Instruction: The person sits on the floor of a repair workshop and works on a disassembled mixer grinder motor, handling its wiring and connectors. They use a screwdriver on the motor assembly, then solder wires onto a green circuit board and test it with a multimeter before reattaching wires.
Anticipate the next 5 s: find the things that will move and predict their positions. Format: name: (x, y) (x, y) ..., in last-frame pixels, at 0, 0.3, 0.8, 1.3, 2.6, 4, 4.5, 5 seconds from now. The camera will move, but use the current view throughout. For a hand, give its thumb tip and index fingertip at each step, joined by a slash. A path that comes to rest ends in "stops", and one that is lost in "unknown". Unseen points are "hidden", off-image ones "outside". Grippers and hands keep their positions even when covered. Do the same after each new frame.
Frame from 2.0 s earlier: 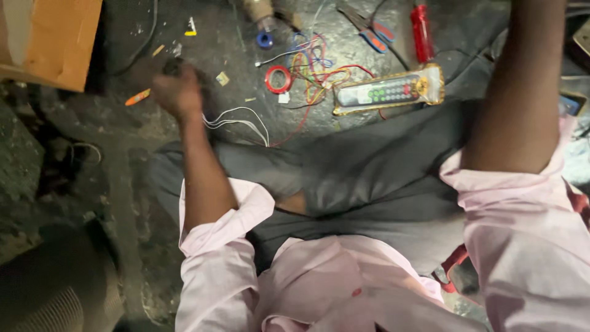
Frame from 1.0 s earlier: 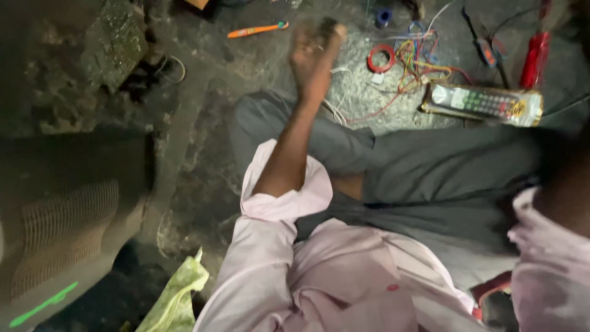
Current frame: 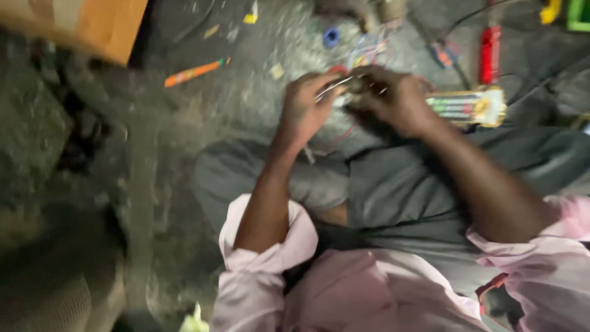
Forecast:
black connector with white wires: (358, 81) (263, 83) stops
long red screwdriver: (491, 35) (491, 35) (491, 35) (497, 38) (482, 288) outside (421, 228) (421, 241)
left hand: (340, 88)/(339, 73) (275, 83)/(266, 76) (269, 73)/(236, 68) (340, 81)/(332, 65) (413, 266)/(438, 248) (351, 279)/(361, 279) (246, 282)/(320, 264) (276, 258)/(337, 246)
right hand: (359, 99)/(360, 73) (380, 88)/(385, 61) (459, 45)/(486, 15) (505, 47)/(520, 40) outside/(508, 317) outside (498, 276)/(530, 261) (496, 288)/(535, 278)

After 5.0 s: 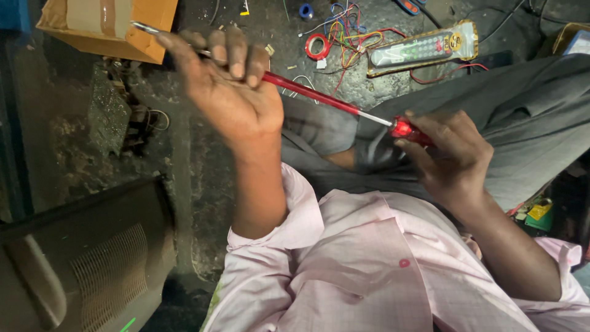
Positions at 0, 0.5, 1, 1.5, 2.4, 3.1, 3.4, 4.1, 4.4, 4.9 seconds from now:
long red screwdriver: (309, 93) (343, 125) (442, 79) outside outside outside outside outside stops
left hand: (162, 48)/(200, 49) (238, 55)/(269, 69) (380, 47)/(391, 55) (378, 26)/(358, 10) (377, 27)/(362, 1) (379, 25)/outside stops
right hand: (399, 144)/(414, 118) (390, 172)/(393, 153) (487, 149)/(487, 137) outside outside outside outside outside outside outside

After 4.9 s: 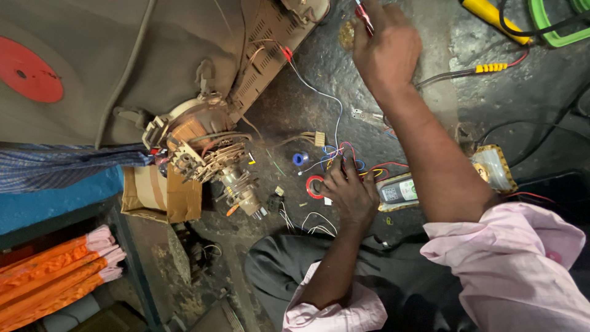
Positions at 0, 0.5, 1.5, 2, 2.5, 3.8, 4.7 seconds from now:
long red screwdriver: (362, 14) (369, 21) outside outside outside (360, 5) (359, 13)
left hand: (371, 173)/(347, 156) (371, 173)/(347, 155) (369, 174)/(341, 161) (364, 176)/(337, 162) stops
right hand: (361, 27)/(363, 1) (364, 13)/(371, 7) outside outside (376, 6)/outside (366, 19)/outside (363, 25)/(362, 3)

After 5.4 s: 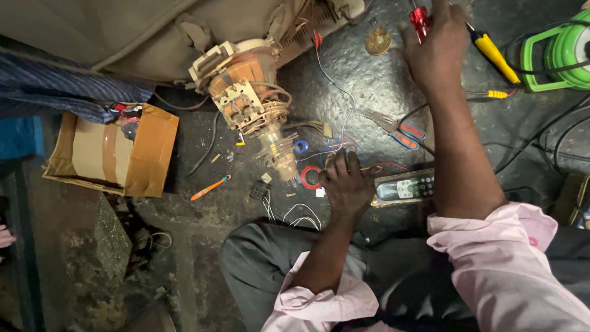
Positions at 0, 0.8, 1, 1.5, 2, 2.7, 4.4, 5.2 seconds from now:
long red screwdriver: (419, 18) (432, 20) (433, 32) (428, 178) (448, 211) (508, 142) (468, 149) (468, 149)
left hand: (372, 169)/(349, 151) (373, 168)/(349, 153) (373, 171)/(348, 154) (361, 121)/(372, 128) (377, 94)/(377, 101) (378, 178)/(343, 160) (381, 172)/(350, 152) outside
right hand: (413, 29)/(428, 3) (430, 39)/(441, 11) (436, 61)/(450, 37) (470, 254)/(484, 235) (509, 292)/(522, 270) (578, 194)/(586, 174) (397, 2)/outside outside

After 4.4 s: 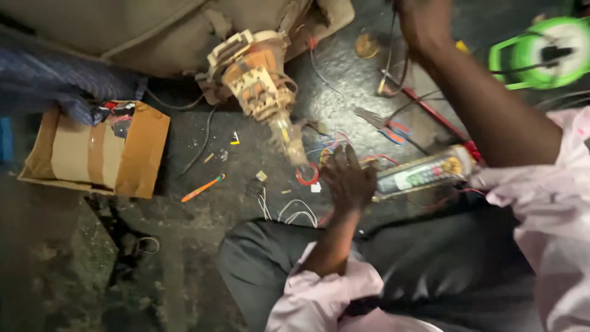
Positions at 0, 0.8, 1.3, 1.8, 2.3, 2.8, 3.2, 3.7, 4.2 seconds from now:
small green circuit board: hidden outside outside (323, 211) (341, 179) (331, 187) (304, 186) (302, 179) (296, 184)
wire cutters with red and blue handles: (385, 126) (385, 126) (385, 126) (385, 126) (385, 126) (385, 126) (370, 118) (390, 139) (415, 167)
left hand: (375, 163)/(346, 145) outside outside (323, 219)/(313, 200) (341, 197)/(323, 174) (335, 205)/(337, 198) (310, 196)/(312, 188) (310, 193)/(310, 186) (306, 193)/(308, 189)
right hand: (391, 6)/(390, 3) outside outside (371, 196)/(373, 181) (356, 190)/(354, 177) (362, 193)/(359, 174) (376, 147)/(373, 139) (376, 137)/(373, 125) (389, 178)/(390, 179)

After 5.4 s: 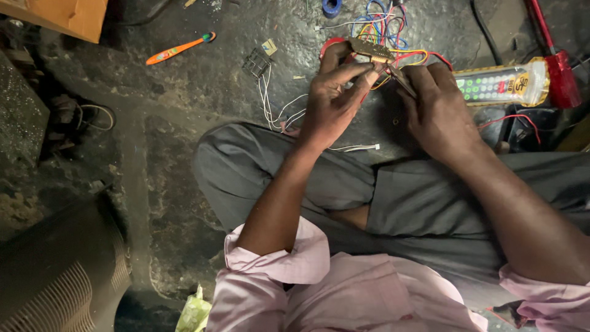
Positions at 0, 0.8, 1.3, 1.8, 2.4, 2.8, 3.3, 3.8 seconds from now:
left hand: (374, 74)/(381, 63) (374, 75)/(380, 65) (377, 77)/(381, 67) (374, 79)/(378, 69) (354, 64)/(364, 57) (357, 66)/(369, 64) (363, 68)/(373, 65) (365, 69)/(374, 67)
right hand: (406, 95)/(408, 70) (409, 95)/(409, 69) (413, 98)/(413, 69) (401, 95)/(416, 85) (393, 113)/(397, 97) (404, 101)/(408, 79) (400, 106)/(400, 90) (399, 102)/(400, 91)

